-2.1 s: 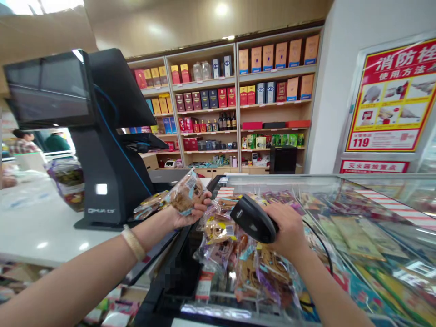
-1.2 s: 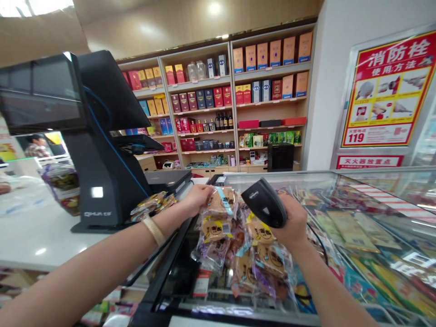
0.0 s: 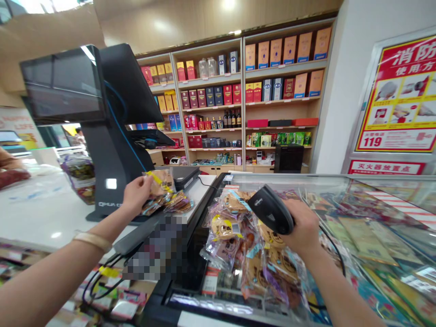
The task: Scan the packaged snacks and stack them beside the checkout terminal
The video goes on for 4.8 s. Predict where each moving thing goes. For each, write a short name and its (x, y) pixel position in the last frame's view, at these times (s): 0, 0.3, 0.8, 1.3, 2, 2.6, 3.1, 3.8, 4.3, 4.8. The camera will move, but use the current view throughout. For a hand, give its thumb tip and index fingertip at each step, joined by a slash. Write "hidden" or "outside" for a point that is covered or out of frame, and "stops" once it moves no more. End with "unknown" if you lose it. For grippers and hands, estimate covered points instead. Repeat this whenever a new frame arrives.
black handheld barcode scanner: (270, 210) (269, 213) (264, 215) (287, 204) (277, 206) (273, 210) (270, 213) (267, 211) (280, 201) (274, 204)
yellow-striped snack packet: (159, 183) (181, 179) (214, 191) (232, 197) (248, 219) stops
blue-striped snack packet: hidden hidden hidden hidden hidden (150, 195) (172, 193) (220, 189) (249, 201) (269, 239)
left hand: (155, 180)/(157, 181) (181, 189)/(188, 183) (216, 202)/(225, 196) (225, 186)/(228, 183) (198, 191)/(197, 182) (149, 200)/(149, 201) unknown
right hand: (275, 215)/(274, 210) (272, 217)/(272, 212) (266, 222)/(268, 214) (284, 210)/(287, 207) (280, 212)/(281, 208) (276, 214)/(276, 211) (275, 216)/(273, 212) (272, 216)/(271, 213) (284, 210)/(284, 206) (277, 212)/(278, 208)

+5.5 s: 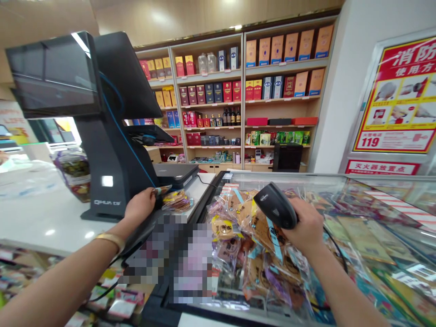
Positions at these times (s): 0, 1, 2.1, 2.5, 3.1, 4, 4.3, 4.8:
black handheld barcode scanner: (276, 205) (268, 211) (277, 207) (277, 209) (270, 218) (273, 212) stops
blue-striped snack packet: (161, 192) (217, 191) (239, 198) stops
yellow-striped snack packet: (176, 198) (176, 198) (177, 197) (177, 197) (189, 180) (236, 265) (235, 270) (230, 285)
left hand: (155, 195)/(157, 193) (220, 197)/(226, 195) (176, 193)/(161, 191) (181, 195)/(169, 192) (193, 192)/(178, 180) (219, 271)/(223, 249) (217, 270)/(223, 242) (183, 203)/(176, 192)
right hand: (279, 212)/(279, 207) (275, 215)/(273, 214) (279, 213)/(280, 209) (281, 213)/(281, 210) (277, 218)/(273, 214) (278, 216)/(277, 212) stops

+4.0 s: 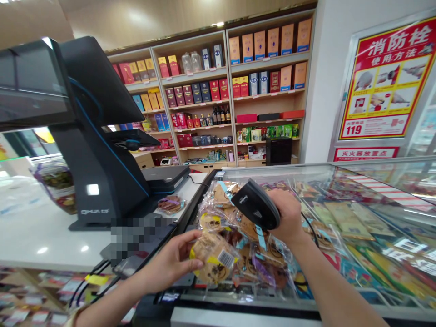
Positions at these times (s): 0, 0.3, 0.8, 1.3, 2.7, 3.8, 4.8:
yellow-striped snack packet: (215, 255) (218, 261) (209, 283) stops
purple-striped snack packet: (170, 204) (170, 204) (171, 202) (169, 192) (193, 204) (214, 267) (214, 267)
blue-striped snack packet: hidden hidden hidden (174, 206) (174, 206) (174, 206) (174, 185)
left hand: (206, 265)/(212, 244) (207, 265)/(212, 238) (174, 206)/(167, 195) (167, 199)/(165, 201) (191, 226)/(192, 203) (181, 229)/(186, 211) (182, 191)/(170, 182)

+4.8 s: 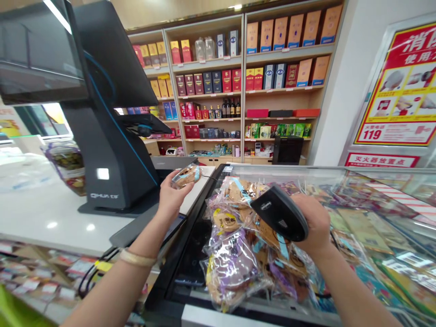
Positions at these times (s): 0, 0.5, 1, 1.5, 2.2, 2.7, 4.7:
black handheld barcode scanner: (279, 213) (279, 222) (254, 239) (286, 219) (273, 200) (279, 200) (263, 225)
blue-striped snack packet: (186, 176) (191, 186) (205, 193) (231, 212) (264, 237) (258, 236) (194, 192)
left hand: (194, 183)/(181, 172) (196, 189)/(167, 180) (216, 204)/(187, 190) unknown
right hand: (284, 213)/(280, 209) (285, 216)/(278, 213) (262, 232)/(256, 224) (287, 215)/(281, 211) (273, 205)/(275, 200) (278, 205)/(281, 201) (267, 225)/(263, 218)

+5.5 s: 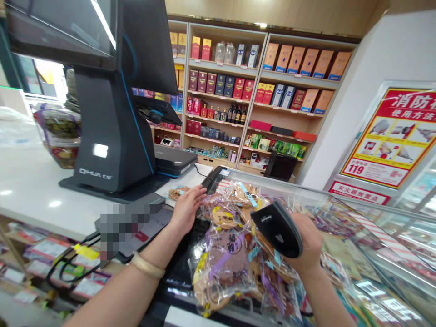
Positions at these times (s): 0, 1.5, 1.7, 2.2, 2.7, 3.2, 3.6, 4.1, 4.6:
black handheld barcode scanner: (277, 230) (274, 224) (270, 223) (267, 222) (272, 224) (278, 223) (274, 223) (272, 223) (271, 223)
blue-striped snack packet: hidden hidden (240, 196) (240, 196) (240, 196) (240, 196) (240, 196) (233, 199) (223, 205)
blue-striped snack packet: (245, 194) (234, 200) (222, 188) (221, 189) (179, 190) stops
left hand: (200, 190)/(202, 186) (224, 213)/(234, 200) (217, 199)/(217, 193) (217, 198)/(212, 194) (183, 192)/(181, 189) (208, 193)/(209, 188) (223, 213)/(233, 204) (222, 212)/(234, 205) (213, 201)/(222, 197)
right hand: (279, 229)/(277, 221) (277, 226)/(275, 219) (273, 227)/(273, 221) (268, 226)/(270, 224) (274, 227)/(274, 222) (282, 224)/(279, 221) (277, 226)/(276, 219) stops

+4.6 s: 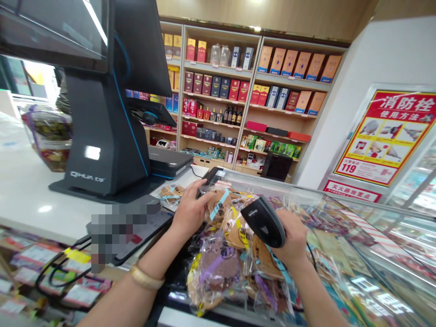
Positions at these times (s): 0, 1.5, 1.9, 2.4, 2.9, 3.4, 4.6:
blue-striped snack packet: (217, 205) (178, 189) (172, 192) (172, 192) (172, 192) (172, 192) hidden
yellow-striped snack packet: (238, 227) (238, 227) (238, 227) (236, 233) (227, 209) (204, 187) (178, 190)
left hand: (207, 202)/(217, 198) (187, 191)/(184, 188) (182, 192)/(190, 191) (228, 257)/(241, 222) (220, 211)/(223, 204) (191, 185)/(207, 188) (190, 190)/(188, 185)

